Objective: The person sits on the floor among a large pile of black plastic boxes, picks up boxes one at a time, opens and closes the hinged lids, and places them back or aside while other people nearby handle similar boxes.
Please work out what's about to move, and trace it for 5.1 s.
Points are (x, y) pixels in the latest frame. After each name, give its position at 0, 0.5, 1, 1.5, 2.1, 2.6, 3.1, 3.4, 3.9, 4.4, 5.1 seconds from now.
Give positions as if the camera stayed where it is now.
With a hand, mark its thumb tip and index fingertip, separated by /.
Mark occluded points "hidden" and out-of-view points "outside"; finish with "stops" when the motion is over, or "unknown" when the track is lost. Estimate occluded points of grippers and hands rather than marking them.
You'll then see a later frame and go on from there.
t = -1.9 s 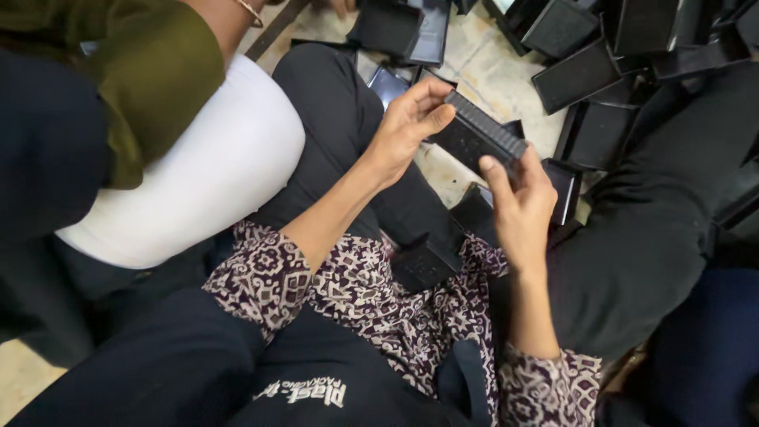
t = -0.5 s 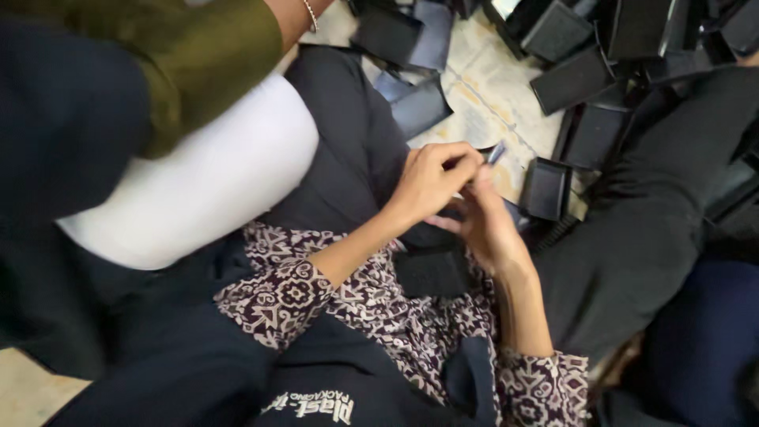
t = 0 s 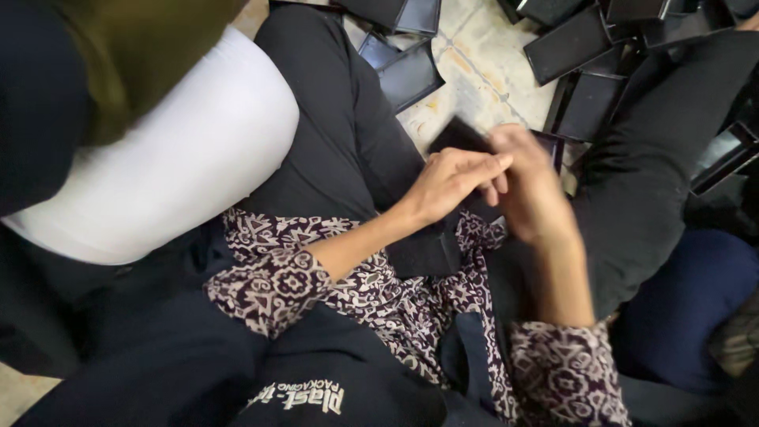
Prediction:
black plastic box: (485, 160) (505, 152) (479, 134) (461, 137) (525, 121) (443, 191) (444, 271) (452, 267) stops
black plastic box: hidden hidden hidden hidden (551, 218) (551, 218) (551, 218) (588, 150) (602, 125) (531, 150) (572, 156)
left hand: (504, 163)/(497, 192) (505, 194)/(489, 210) (466, 98)/(477, 95) (446, 84)/(475, 97) (486, 105)/(492, 83) (467, 157)/(468, 148) (483, 266)/(493, 249) (494, 79)/(482, 84) (484, 59)/(500, 67) (450, 44)/(477, 69) (480, 61)/(496, 80)
right hand: (502, 133)/(490, 138) (515, 138)/(495, 106) (481, 140)/(506, 99) (466, 137)/(486, 95) (548, 149)/(555, 119) (547, 166)/(539, 145) (501, 142)/(525, 108) (500, 137)/(538, 89) (516, 101)/(541, 82) (488, 133)/(517, 90) (492, 124)/(521, 77)

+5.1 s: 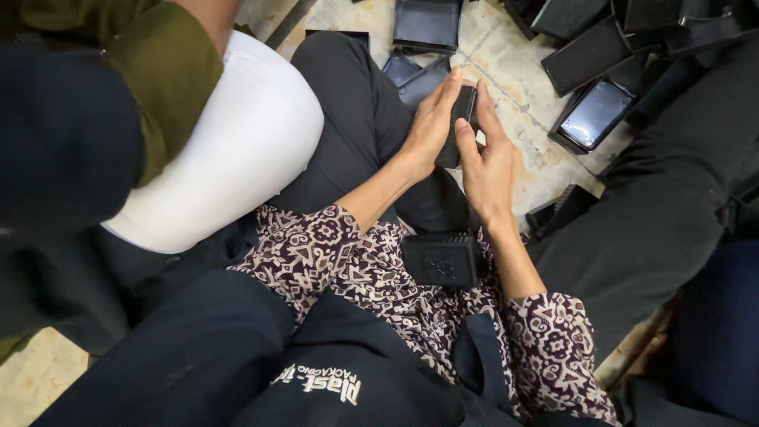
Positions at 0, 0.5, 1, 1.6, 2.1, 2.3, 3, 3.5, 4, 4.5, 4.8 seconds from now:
black plastic box: (441, 260) (441, 260) (441, 260) (441, 260) (454, 255) (528, 178) (507, 173) stops
black plastic box: (458, 122) (458, 123) (508, 129) (482, 162) (470, 185) (470, 185) hidden hidden hidden hidden hidden
black plastic box: (595, 114) (595, 114) (595, 114) (595, 114) (595, 114) (595, 114) (606, 106) (547, 90) (499, 59) (514, 53) (511, 38)
left hand: (455, 74)/(475, 91) (438, 62)/(454, 64) (469, 92)/(482, 80) (477, 137)/(479, 107) (484, 141)/(481, 135) (499, 104)/(487, 113) (518, 130)/(486, 146) (528, 50)/(527, 60) (501, 19)/(500, 16) (497, 16)/(521, 23) (494, 4)/(520, 11)
right hand: (462, 125)/(486, 84) (443, 153)/(475, 100) (540, 127)/(522, 105) (501, 164)/(534, 130) (459, 274)/(472, 235) (525, 184)/(541, 154) (560, 132)/(583, 116) (531, 102)/(592, 39) (500, 76)/(516, 43) (520, 50)/(544, 8) (510, 50)/(531, 6)

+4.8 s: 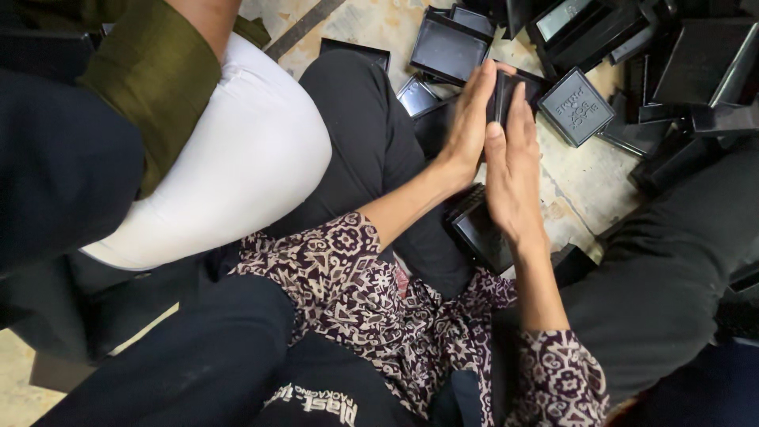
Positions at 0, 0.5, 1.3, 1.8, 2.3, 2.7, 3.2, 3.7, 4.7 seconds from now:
black plastic box: (500, 104) (514, 116) (489, 107) (539, 125) (513, 185) (523, 182) stops
black embossed plastic box: (576, 107) (576, 107) (576, 107) (576, 107) (564, 106) (519, 72) (503, 77) (497, 101) (553, 111)
black plastic box lid: hidden hidden hidden hidden hidden hidden (610, 87) (515, 104) hidden
left hand: (487, 69)/(514, 78) (500, 67)/(525, 79) (475, 66)/(505, 72) (528, 91)/(528, 88) (513, 167)/(514, 142) (484, 40)/(526, 60) (505, 54)/(514, 49) (478, 46)/(503, 66) (532, 89)/(531, 74)
right hand: (495, 125)/(524, 82) (505, 126)/(547, 83) (478, 129)/(510, 84) (565, 139)/(569, 132) (554, 141)/(594, 83) (568, 89)/(568, 72) (650, 94)/(641, 82) (508, 121)/(538, 83) (569, 124)/(569, 120)

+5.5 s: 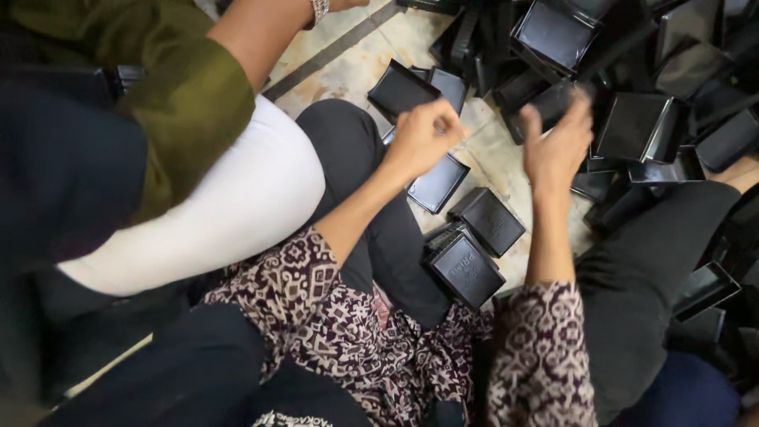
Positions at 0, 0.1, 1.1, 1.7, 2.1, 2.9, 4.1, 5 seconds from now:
black plastic box: hidden hidden (489, 150) (480, 124) (485, 133) (492, 140) (486, 143) (478, 138)
black plastic box lid: hidden hidden hidden hidden hidden hidden (541, 146) (531, 131)
left hand: (468, 128)/(453, 126) (474, 135)/(461, 133) (481, 153)/(472, 106) (472, 131)/(470, 80) (475, 139)/(483, 81) (478, 142)/(499, 115) (487, 113)/(499, 126) (455, 83)/(504, 99)
right hand: (518, 119)/(567, 94) (528, 98)/(593, 73) (608, 144)/(644, 108) (567, 165)/(577, 156) (578, 183)/(593, 160) (550, 160)/(590, 135) (526, 173)/(534, 164) (519, 165)/(553, 123)

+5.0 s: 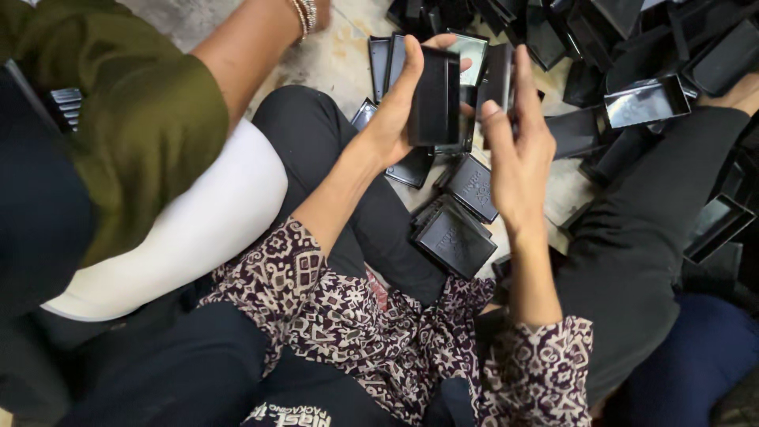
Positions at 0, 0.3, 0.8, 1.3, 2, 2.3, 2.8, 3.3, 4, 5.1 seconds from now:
black plastic box: (435, 97) (422, 96) (422, 87) (421, 108) (490, 92) (493, 106) (482, 186) stops
black plastic box lid: (497, 81) (434, 94) hidden hidden hidden hidden hidden hidden hidden hidden
black plastic box: hidden hidden hidden hidden (452, 136) (452, 136) (452, 136) (460, 83) (449, 100) (428, 99)
left hand: (403, 42)/(462, 50) (400, 48)/(442, 63) (402, 47)/(441, 57) (404, 63)/(440, 73) (460, 88)/(465, 68) (468, 92)/(472, 77) (478, 168)/(478, 144) (440, 70)/(450, 75) (451, 62)/(462, 63) (413, 36)/(453, 48)
right hand: (488, 119)/(520, 67) (422, 117)/(448, 61) (428, 107)/(447, 60) (396, 133)/(436, 67) (509, 110)/(524, 87) (505, 123)/(528, 100) (507, 180)/(515, 158) (486, 129)/(491, 118) (446, 107)/(472, 92) (438, 115)/(450, 84)

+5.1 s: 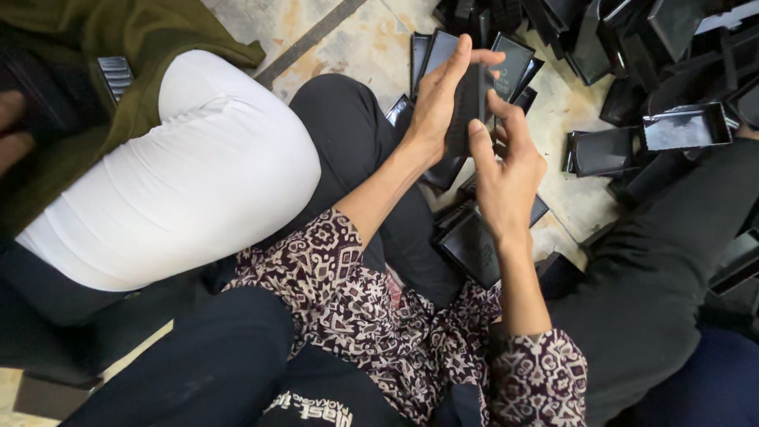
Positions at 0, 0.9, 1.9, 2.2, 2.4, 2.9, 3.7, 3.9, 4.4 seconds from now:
black plastic box: (470, 109) (538, 158) (517, 198) stops
black plastic box: (685, 127) (685, 127) (688, 127) (639, 121) (526, 103) (539, 112) (557, 69) (541, 83) (577, 140)
left hand: (461, 44)/(498, 59) (530, 139)/(514, 125) (501, 107)/(497, 116) (541, 125)/(530, 69) (556, 80)/(550, 44) (541, 54)/(561, 78) (546, 54)/(566, 72) (521, 16)/(544, 37) (569, 119)/(549, 114)
right hand: (477, 126)/(492, 96) (562, 165)/(562, 155) (639, 160)/(639, 125) (610, 124)/(625, 126) (568, 109)/(566, 94) (549, 115)/(585, 110) (553, 80)/(576, 41) (530, 116)/(579, 67) (599, 149)/(614, 133)

